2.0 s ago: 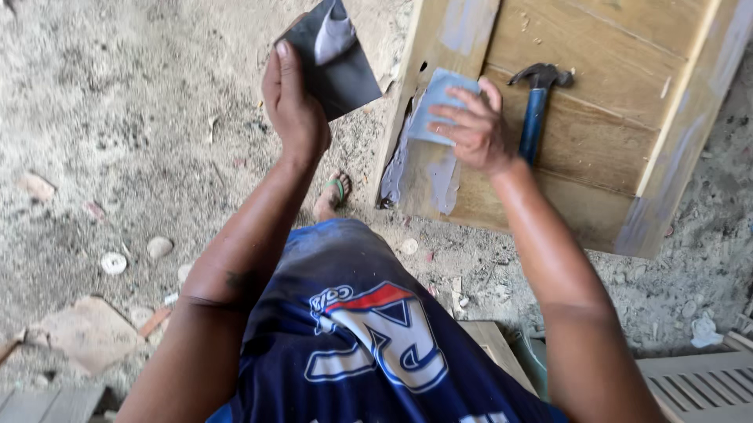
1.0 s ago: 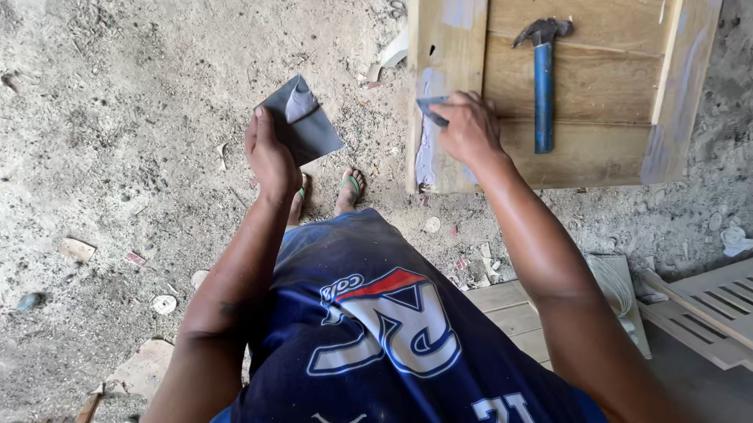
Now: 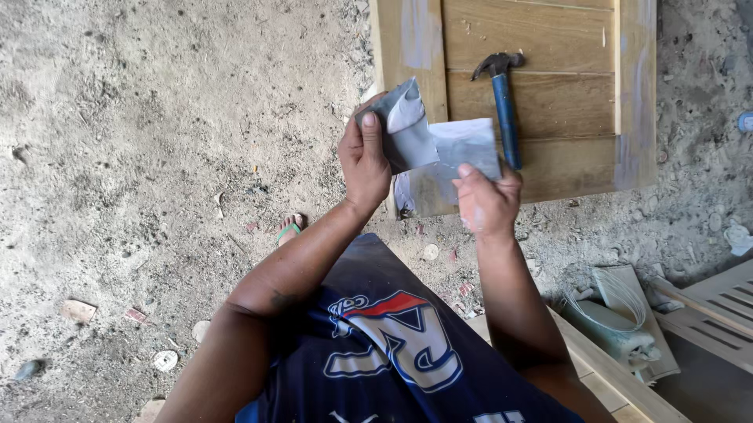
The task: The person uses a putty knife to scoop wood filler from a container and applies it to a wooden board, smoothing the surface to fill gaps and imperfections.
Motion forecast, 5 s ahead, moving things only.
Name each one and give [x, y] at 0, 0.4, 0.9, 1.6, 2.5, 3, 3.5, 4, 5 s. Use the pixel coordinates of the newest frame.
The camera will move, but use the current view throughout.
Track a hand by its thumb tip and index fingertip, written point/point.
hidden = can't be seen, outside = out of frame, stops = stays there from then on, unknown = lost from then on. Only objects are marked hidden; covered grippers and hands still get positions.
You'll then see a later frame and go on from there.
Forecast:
metal scraper blade with a blob of filler: [400, 129] [368, 102] [273, 156] [381, 150] [298, 106] [297, 162] [308, 175] [348, 155] [325, 131]
flat steel putty scraper: [466, 149] [435, 133] [407, 156] [436, 176] [433, 81] [434, 76] [429, 102] [438, 113] [415, 82]
left hand: [370, 116]/[385, 99] [323, 99]/[345, 82] [225, 158]/[245, 143] [349, 134]/[370, 121] [261, 104]/[279, 93] [262, 168]/[274, 151] [270, 182]/[283, 167] [313, 151]/[335, 144] [292, 134]/[304, 112]
right hand: [464, 168]/[472, 149] [451, 140]/[433, 123] [412, 168]/[400, 158] [429, 196]/[437, 172] [432, 90]/[416, 93] [435, 79]/[418, 83] [427, 101]/[420, 106] [453, 113]/[433, 115] [432, 91]/[410, 103]

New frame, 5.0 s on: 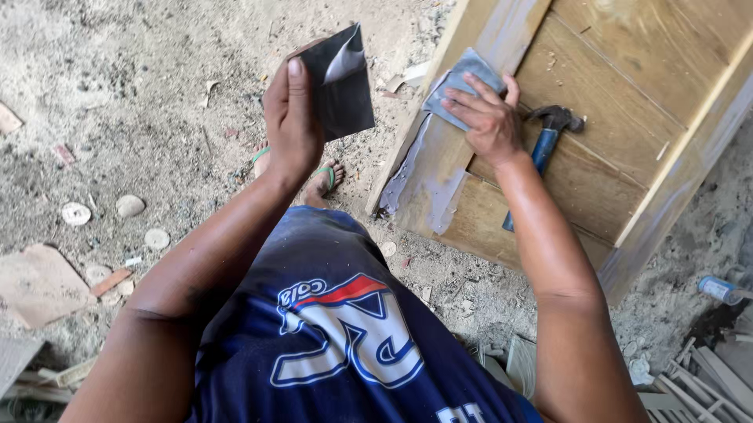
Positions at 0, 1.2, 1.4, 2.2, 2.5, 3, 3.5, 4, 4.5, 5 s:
metal scraper blade with a blob of filler: [337, 86] [271, 122] [271, 122] [324, 101] [421, 111] [448, 111] [385, 47] [297, 123] [307, 120] [285, 126]
flat steel putty scraper: [462, 89] [469, 83] [472, 98] [429, 152] [508, 159] [511, 163] [480, 89] [482, 94] [473, 90] [478, 88]
left hand: [295, 67]/[325, 50] [224, 101]/[259, 99] [222, 104]/[257, 99] [283, 62]/[318, 76] [388, 73]/[417, 63] [432, 68]/[458, 62] [340, 21]/outside [252, 113]/[272, 92] [260, 105]/[285, 94] [232, 107]/[262, 101]
right hand: [473, 109]/[445, 108] [470, 101]/[448, 103] [476, 122]/[455, 115] [437, 169]/[422, 152] [495, 184]/[529, 151] [518, 177]/[511, 151] [477, 98]/[458, 102] [474, 101]/[468, 104] [469, 112]/[452, 108] [481, 114]/[452, 111]

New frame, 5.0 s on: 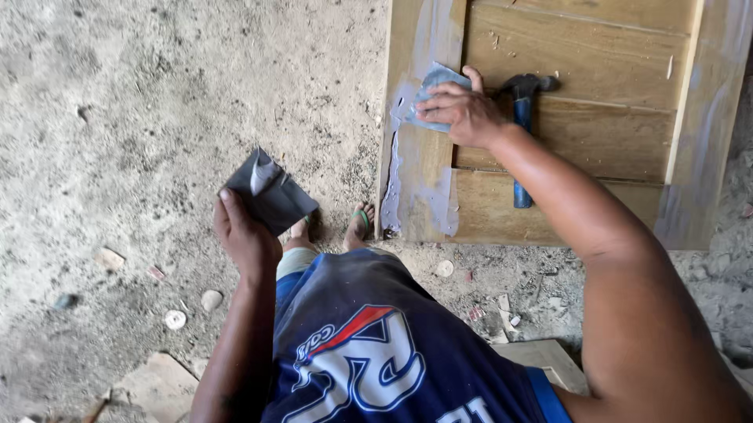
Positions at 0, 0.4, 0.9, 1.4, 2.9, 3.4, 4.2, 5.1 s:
metal scraper blade with a blob of filler: [269, 194] [263, 157] [324, 138] [310, 146] [330, 133] [336, 105] [422, 168] [381, 203]
flat steel putty scraper: [437, 96] [407, 97] [405, 164] [395, 216] [323, 237] [371, 235] [468, 198] [487, 211]
left hand: [223, 194]/[246, 182] [217, 147]/[243, 137] [289, 114]/[316, 97] [275, 100]/[316, 99] [278, 102]/[314, 88] [283, 77]/[319, 57] [376, 136]/[411, 126] [367, 213]/[383, 183]
right hand: [449, 116]/[422, 125] [416, 99]/[401, 91] [408, 194]/[414, 156] [411, 219]/[424, 185] [332, 255]/[335, 241] [376, 250]/[383, 239] [468, 195]/[471, 180] [490, 211]/[490, 216]

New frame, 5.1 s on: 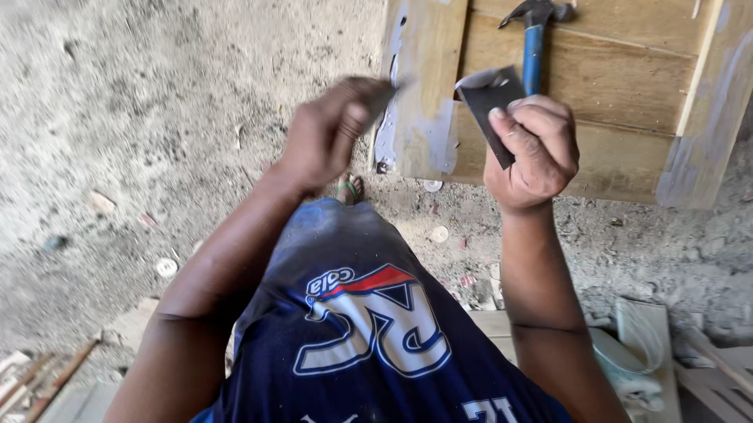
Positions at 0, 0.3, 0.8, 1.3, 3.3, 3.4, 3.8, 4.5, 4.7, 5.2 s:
metal scraper blade with a blob of filler: [379, 101] [253, 151] [219, 196] [203, 213] [254, 188] [293, 170] [441, 90] [212, 52] [197, 29] [229, 26]
flat steel putty scraper: [494, 110] [397, 173] [404, 149] [418, 170] outside [428, 9] [455, 152] [569, 131] [522, 135] [416, 49]
left hand: [363, 106]/[382, 84] [219, 141]/[242, 122] [186, 191]/[208, 174] [169, 207]/[194, 190] [206, 171]/[239, 158] [248, 146]/[277, 132] [395, 52]/[430, 49] [177, 18]/[195, 32] outside/[180, 10] outside
right hand: [496, 114]/[497, 114] [413, 171]/[405, 169] [399, 150]/[409, 131] [424, 171]/[429, 161] outside outside [458, 96]/[450, 108] [557, 161]/[566, 147] [528, 145]/[540, 126] [415, 76]/[409, 57]

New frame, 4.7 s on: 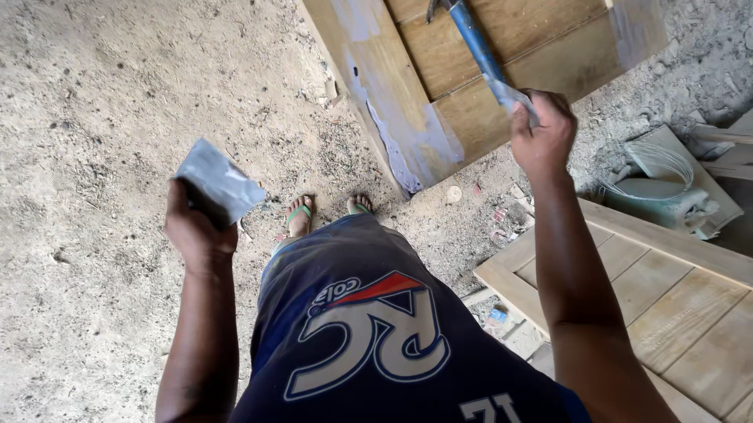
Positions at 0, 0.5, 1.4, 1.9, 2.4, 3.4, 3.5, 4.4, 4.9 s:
metal scraper blade with a blob of filler: [219, 184] [239, 165] [385, 141] [491, 159] [538, 220] [579, 272] [574, 268] [574, 232] [563, 266]
flat steel putty scraper: [512, 100] [375, 78] [424, 185] [559, 213] [623, 261] [609, 258] [563, 277] [564, 286] [569, 274]
left hand: [179, 178]/[201, 181] [186, 157]/[218, 140] [337, 121]/[365, 104] [447, 135]/[476, 126] [524, 195]/[537, 191] [569, 240]/[582, 236] [567, 235]/[583, 230] [540, 238]/[561, 198] [542, 294]/[577, 239]
right hand: [520, 104]/[523, 86] [387, 99]/[373, 88] [425, 206]/[427, 187] [551, 230]/[565, 230] [652, 262]/[636, 250] [638, 239]/[597, 209] [597, 243]/[571, 222] [551, 288]/[567, 291] [546, 274]/[564, 288]

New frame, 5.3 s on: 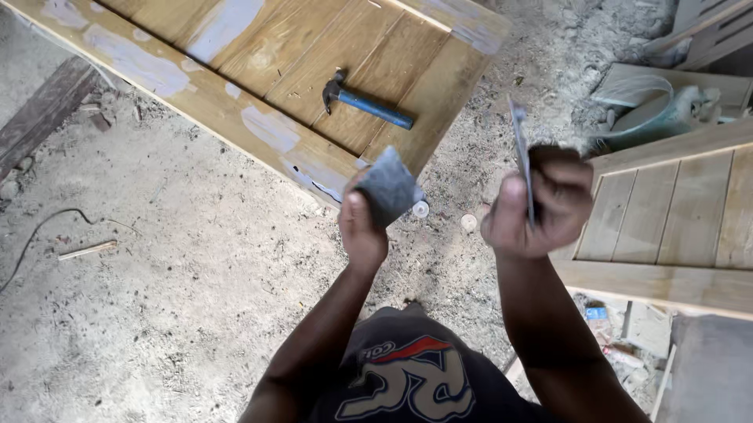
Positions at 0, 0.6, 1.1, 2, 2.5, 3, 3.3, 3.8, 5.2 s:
metal scraper blade with a blob of filler: [386, 188] [404, 179] [403, 206] [392, 164] [307, 181] [206, 149] [203, 262] outside [326, 409]
flat steel putty scraper: [521, 156] [408, 257] [495, 169] [433, 222] [339, 143] [307, 183] [306, 151] [321, 137] [327, 162]
left hand: [352, 192]/[374, 170] [394, 148]/[411, 183] [390, 196]/[398, 188] [364, 162]/[371, 156] [287, 171]/[298, 152] [182, 161]/[189, 141] [184, 279]/[178, 275] outside outside/[307, 409]
right hand: [503, 179]/[526, 183] [406, 278]/[421, 272] [524, 121]/[495, 113] [418, 172]/[410, 166] [344, 142]/[342, 139] [314, 179]/[308, 179] [311, 143]/[306, 148] [324, 136]/[322, 145] [335, 165]/[333, 172]

